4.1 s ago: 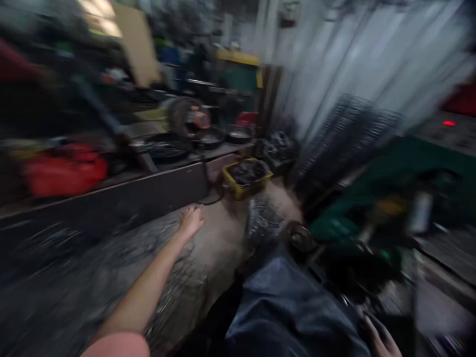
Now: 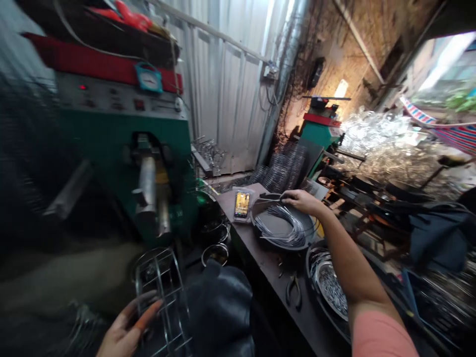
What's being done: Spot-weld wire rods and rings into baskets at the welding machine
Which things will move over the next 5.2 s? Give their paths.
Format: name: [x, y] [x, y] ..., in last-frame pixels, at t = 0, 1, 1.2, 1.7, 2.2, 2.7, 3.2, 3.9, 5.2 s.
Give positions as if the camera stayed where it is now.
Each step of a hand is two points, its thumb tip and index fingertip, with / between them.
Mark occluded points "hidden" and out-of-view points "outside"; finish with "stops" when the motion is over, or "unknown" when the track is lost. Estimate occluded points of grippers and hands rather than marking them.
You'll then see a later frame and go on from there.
round wire basket: hidden [136, 282] [131, 277] [136, 276] [138, 270] [139, 268] [138, 269] [141, 260] [143, 254]
U-shaped wire handle: [271, 199] [183, 237] [178, 228] [182, 231] [183, 230] [181, 227] [182, 227] [189, 228] [178, 219]
right hand: [282, 200]/[280, 201] [201, 228]/[198, 228] [197, 222]/[194, 222] [200, 226]/[197, 227] [202, 224]/[199, 226] [201, 221]/[198, 223] [200, 221]/[197, 222] [201, 233]/[201, 234] [176, 226]/[177, 223]

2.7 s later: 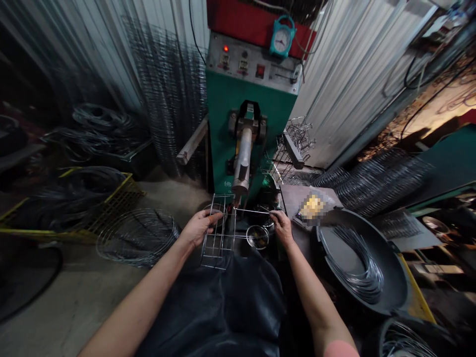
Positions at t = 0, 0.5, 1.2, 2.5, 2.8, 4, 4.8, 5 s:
round wire basket: [218, 233] [217, 234] [220, 226] [223, 221] [220, 240] [190, 267] [203, 258] [210, 247]
U-shaped wire handle: [253, 210] [253, 210] [260, 216] [254, 203] [259, 219] [266, 275] [244, 244] [247, 231]
left hand: [224, 215]/[220, 214] [225, 214]/[220, 213] [224, 213]/[219, 212] [225, 205]/[220, 205] [223, 223]/[218, 222] [165, 306]/[179, 268] [195, 253]/[198, 249] [205, 240]/[205, 238]
right hand: [272, 215]/[268, 214] [271, 214]/[267, 213] [269, 228]/[268, 227] [251, 209]/[252, 206] [233, 266]/[230, 258] [292, 261]/[288, 251] [252, 240]/[250, 241] [251, 229]/[248, 228]

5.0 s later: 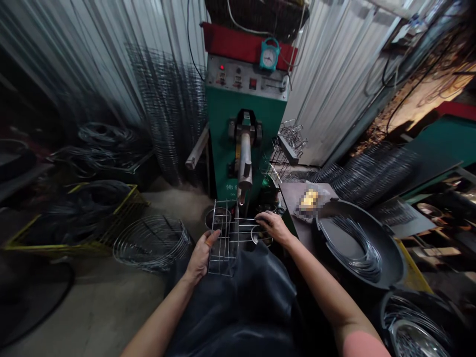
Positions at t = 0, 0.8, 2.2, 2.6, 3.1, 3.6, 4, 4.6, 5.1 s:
round wire basket: [223, 238] [228, 226] [230, 220] [231, 218] [230, 218] [220, 245] [229, 271] [232, 326] [231, 333]
U-shaped wire handle: [254, 222] [255, 208] [256, 205] [256, 202] [257, 200] [262, 219] [237, 228] [235, 214] [236, 218]
left hand: [218, 231]/[217, 232] [226, 220]/[224, 220] [228, 214]/[224, 214] [228, 210]/[225, 212] [228, 209]/[226, 212] [203, 242]/[206, 243] [194, 232]/[189, 213] [225, 215]/[227, 210] [225, 223]/[227, 214]
right hand: [257, 219]/[254, 220] [260, 207]/[256, 208] [254, 207]/[255, 210] [253, 204]/[256, 207] [253, 203]/[256, 207] [273, 227]/[272, 219] [247, 232]/[250, 227] [253, 217]/[250, 214] [254, 224]/[246, 216]

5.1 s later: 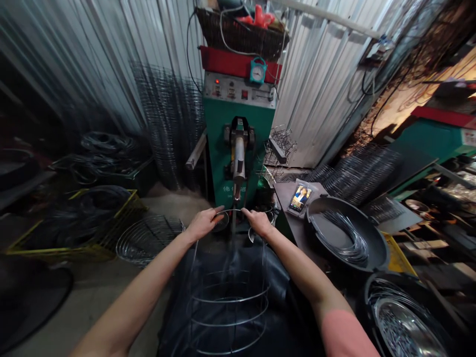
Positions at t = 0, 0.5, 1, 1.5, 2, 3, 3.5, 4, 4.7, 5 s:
round wire basket: [229, 312] [230, 314] [234, 295] [233, 288] [234, 282] [222, 285] [222, 281] [222, 288] [216, 281] [218, 261]
U-shaped wire handle: [232, 211] [235, 211] [237, 202] [237, 201] [235, 200] [231, 201] [229, 201] [227, 203] [240, 232] [245, 221]
left hand: [222, 216]/[224, 208] [224, 216]/[229, 209] [224, 205]/[229, 203] [226, 202]/[230, 203] [228, 200]/[231, 202] [174, 272]/[182, 274] [187, 294]/[195, 284] [194, 311]/[193, 297] [213, 287]/[204, 280] [220, 274]/[209, 264]
right hand: [248, 217]/[241, 210] [250, 217]/[243, 211] [247, 206]/[242, 203] [247, 204]/[243, 202] [245, 202]/[243, 202] unknown

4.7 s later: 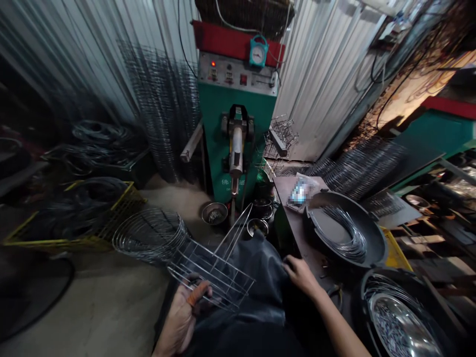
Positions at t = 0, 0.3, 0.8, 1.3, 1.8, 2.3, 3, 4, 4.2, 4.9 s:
round wire basket: [211, 277] [214, 257] [209, 246] [211, 236] [210, 227] [219, 234] [205, 258] [210, 253] [212, 251] [213, 244]
U-shaped wire handle: [237, 226] [243, 215] [236, 213] [234, 206] [234, 202] [237, 203] [235, 219] [238, 220] [239, 218] [238, 213]
left hand: [207, 283]/[199, 274] [215, 270]/[204, 259] [207, 255]/[200, 248] [208, 239]/[201, 236] [209, 228]/[203, 227] [211, 234]/[206, 233] [206, 267]/[198, 264] [210, 264]/[201, 258] [209, 260]/[202, 256] [211, 247]/[203, 246]
right hand: [281, 262]/[283, 266] [255, 218]/[255, 224] [243, 208]/[243, 215] [240, 200]/[240, 206] [237, 193]/[239, 199] [240, 195]/[240, 201] [242, 220]/[242, 223] [246, 219]/[246, 224] [247, 218]/[246, 223] [245, 209]/[245, 215]

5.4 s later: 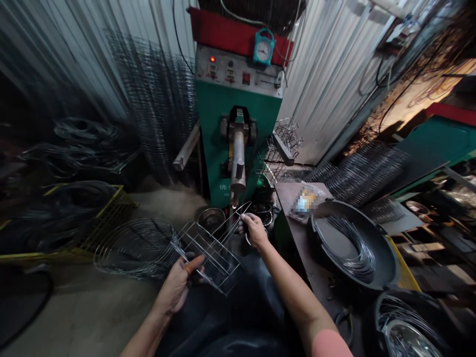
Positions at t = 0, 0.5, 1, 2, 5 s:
round wire basket: [206, 258] [206, 253] [209, 257] [223, 263] hidden
left hand: [204, 261]/[195, 256] [205, 254]/[198, 251] [208, 256]/[200, 256] [232, 218]/[215, 218] unknown
right hand: [241, 214]/[241, 219] [240, 213]/[241, 217] [238, 251]/[236, 257] [234, 251]/[231, 256] [406, 351]/[404, 356]

